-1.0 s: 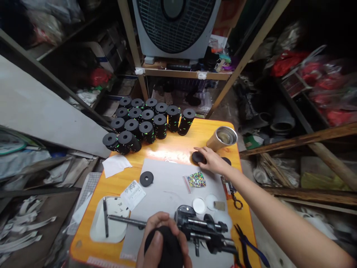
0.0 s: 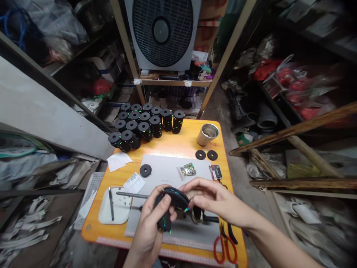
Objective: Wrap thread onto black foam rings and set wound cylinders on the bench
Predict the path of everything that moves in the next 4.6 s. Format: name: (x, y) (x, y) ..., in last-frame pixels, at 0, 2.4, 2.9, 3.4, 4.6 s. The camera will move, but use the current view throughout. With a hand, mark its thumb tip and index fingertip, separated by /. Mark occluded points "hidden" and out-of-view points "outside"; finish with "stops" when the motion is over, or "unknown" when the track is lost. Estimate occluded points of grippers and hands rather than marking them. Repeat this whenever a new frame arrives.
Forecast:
black foam ring stack: (162, 214) (164, 237) (145, 247) (153, 256) (154, 251)
black foam ring: (177, 197) (190, 230) (165, 240) (177, 243) (168, 245)
left hand: (172, 192)/(172, 189) (177, 219)/(178, 215) (163, 226)/(164, 222) (170, 236)/(172, 231) (168, 237)/(171, 230)

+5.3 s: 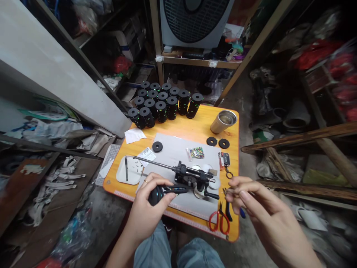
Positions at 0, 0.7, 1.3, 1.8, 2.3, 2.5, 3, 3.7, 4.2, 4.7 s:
black foam ring stack: (156, 196) (157, 201) (160, 197) (160, 196) (161, 195) (163, 199) (153, 210) (157, 198) stops
black foam ring: (175, 190) (177, 193) (179, 191) (178, 189) (177, 189) (179, 193) (166, 206) (165, 196) stops
left hand: (170, 192)/(172, 188) (171, 197)/(174, 191) (172, 193)/(176, 189) (173, 191)/(176, 187) (174, 191)/(176, 188) (175, 196)/(177, 193) (163, 207)/(164, 203) (165, 196)/(164, 192) stops
right hand: (240, 192)/(237, 198) (236, 189)/(238, 195) (242, 190)/(242, 196) (231, 192)/(231, 184) (231, 191)/(230, 183) (231, 193)/(229, 185) (196, 205)/(199, 201) (187, 200)/(188, 200) (188, 202)/(190, 202) (191, 203)/(192, 202)

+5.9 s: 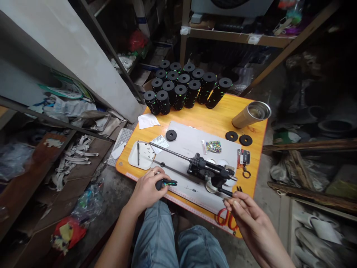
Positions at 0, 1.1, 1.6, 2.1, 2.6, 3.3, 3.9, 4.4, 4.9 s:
black foam ring stack: (160, 184) hidden (174, 163) stops
black foam ring: (170, 182) (179, 181) stops
left hand: (165, 185)/(170, 181) (183, 167)/(184, 159) (175, 180)/(178, 172) (184, 200)/(181, 184) (167, 185)/(168, 188) (153, 158)/(152, 154) (150, 160)/(149, 155) (151, 162)/(153, 162) (151, 176)/(152, 175)
right hand: (235, 202)/(233, 196) (212, 198)/(211, 199) (196, 192)/(197, 189) (184, 189)/(187, 185) (177, 188)/(177, 183) (174, 183)/(175, 180) (179, 184)/(182, 180) unknown

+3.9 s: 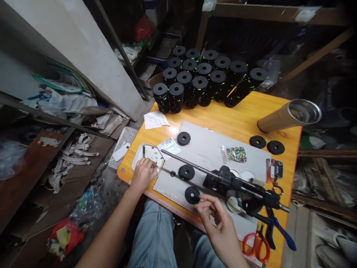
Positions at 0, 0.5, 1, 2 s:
left hand: (158, 166)/(156, 160) (158, 169)/(161, 169) (159, 187)/(161, 187) (164, 212)/(159, 205)

